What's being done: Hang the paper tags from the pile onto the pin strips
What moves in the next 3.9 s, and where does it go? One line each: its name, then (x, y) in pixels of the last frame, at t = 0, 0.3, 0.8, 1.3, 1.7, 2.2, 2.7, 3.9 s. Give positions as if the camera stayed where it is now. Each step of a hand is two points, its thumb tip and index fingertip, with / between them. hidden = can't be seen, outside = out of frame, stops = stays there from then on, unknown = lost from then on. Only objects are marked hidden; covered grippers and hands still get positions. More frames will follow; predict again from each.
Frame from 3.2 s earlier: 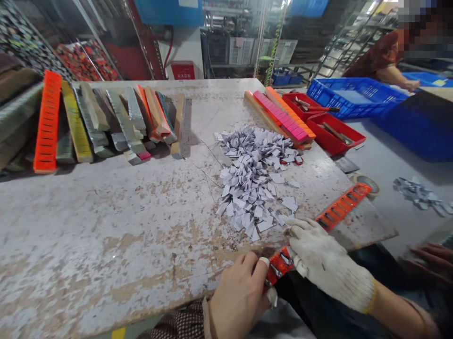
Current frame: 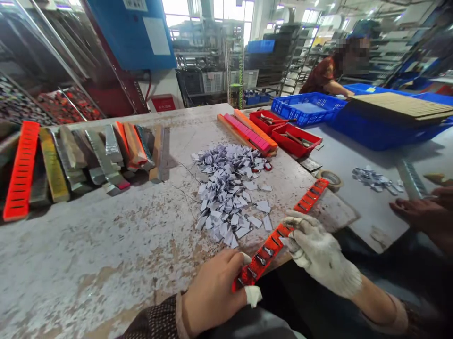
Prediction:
orange slotted pin strip: (282, 235) (270, 243) (269, 242) (281, 241) (281, 241) (281, 241) (281, 241) (270, 247)
white paper tag: (267, 223) (267, 223) (265, 223) (269, 208) (278, 237) (288, 260) (293, 280) (274, 242)
left hand: (251, 290)/(246, 274) (257, 305)/(246, 277) (260, 224)/(261, 220) (262, 222)/(269, 213) (275, 247)/(274, 238) (290, 268)/(265, 277) (288, 288)/(267, 297) (255, 295)/(256, 278)
right hand: (288, 234)/(289, 239) (278, 235)/(272, 235) (281, 234)/(284, 238) (311, 186)/(307, 174) (290, 224)/(281, 226) (292, 252)/(293, 265) (308, 281)/(296, 261) (277, 241)/(275, 239)

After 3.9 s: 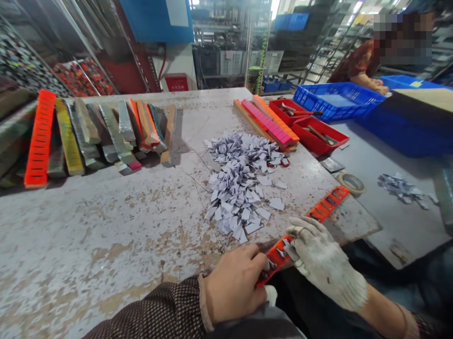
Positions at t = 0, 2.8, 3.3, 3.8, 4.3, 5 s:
orange slotted pin strip: (283, 250) (303, 242) (291, 247) (286, 249) (301, 246) (301, 246)
white paper tag: hidden (317, 279) (299, 238) hidden hidden hidden
white paper tag: (277, 203) (277, 203) (277, 203) (289, 209) (305, 216) (327, 274)
left hand: (263, 295)/(264, 278) (313, 287)/(288, 292) (288, 280)/(275, 263) (272, 211)/(277, 207) (309, 224)/(305, 218) (343, 299)/(296, 291)

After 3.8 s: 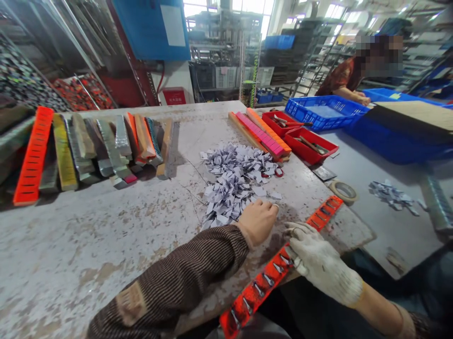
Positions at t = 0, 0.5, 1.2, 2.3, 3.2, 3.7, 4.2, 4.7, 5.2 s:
orange slotted pin strip: (282, 264) (295, 261) (295, 261) (284, 262) (276, 283) (276, 283) (276, 283) (282, 259) (281, 251)
white paper tag: (285, 221) (302, 228) (326, 292) hidden hidden hidden hidden hidden hidden
white paper tag: hidden hidden hidden hidden (293, 246) (336, 310) (308, 284) (300, 242) hidden
left hand: (268, 222)/(273, 218) (303, 236)/(299, 230) (338, 318)/(292, 311) (260, 227)/(263, 226) (293, 264)/(288, 246) (351, 338)/(305, 329) (309, 295)/(296, 303) (276, 296)/(276, 270) (271, 292)/(276, 272)
right hand: (293, 247)/(284, 242) (314, 239)/(311, 227) (320, 289)/(309, 273) (305, 239)/(299, 236) (302, 237)/(300, 240) (334, 284)/(319, 273) (315, 277)/(310, 283) (303, 236)/(300, 237) (303, 239)/(296, 236)

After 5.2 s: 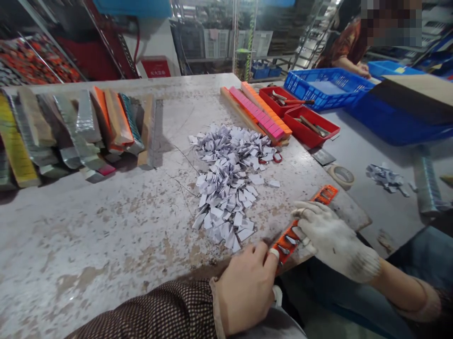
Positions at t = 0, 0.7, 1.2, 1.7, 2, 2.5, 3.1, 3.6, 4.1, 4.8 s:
orange slotted pin strip: (282, 250) (278, 266) (329, 305) (329, 305) (329, 305) (329, 305) (285, 263) (280, 250) (273, 256) (277, 272)
white paper tag: hidden hidden hidden (319, 230) (321, 250) (315, 268) (295, 231) hidden hidden hidden
left hand: (269, 286)/(274, 265) (270, 206)/(271, 200) (278, 191)/(285, 192) (310, 253)/(309, 230) (329, 262)/(299, 272) (314, 280)/(290, 286) (281, 278)/(271, 258) (286, 284)/(269, 261) (259, 185)/(265, 185) (312, 242)/(289, 238)
right hand: (302, 229)/(294, 226) (289, 234)/(290, 234) (336, 227)/(330, 229) (332, 225)/(310, 216) (325, 250)/(314, 238) (325, 276)/(321, 254) (302, 225)/(294, 222) (305, 226)/(291, 222) (301, 227)/(299, 231) (321, 235)/(316, 242)

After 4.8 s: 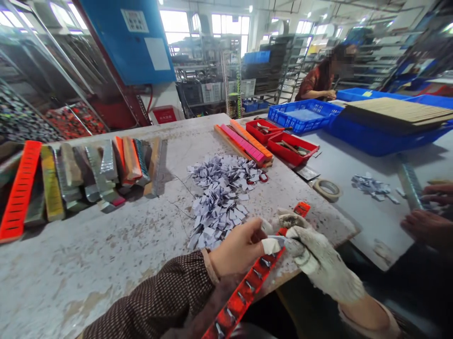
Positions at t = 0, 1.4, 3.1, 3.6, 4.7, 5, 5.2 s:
orange slotted pin strip: (255, 277) (271, 256) (247, 290) (247, 290) (256, 274) (259, 269) (259, 270)
white paper tag: hidden hidden (279, 245) (295, 268) hidden hidden hidden
left hand: (281, 247)/(265, 247) (270, 284)/(266, 269) (284, 261)/(267, 261) (310, 290)/(277, 296) (242, 219)/(241, 216) (236, 223)/(240, 223) (234, 223)/(238, 221)
right hand: (288, 240)/(288, 248) (290, 235)/(283, 232) (292, 244)/(285, 249) unknown

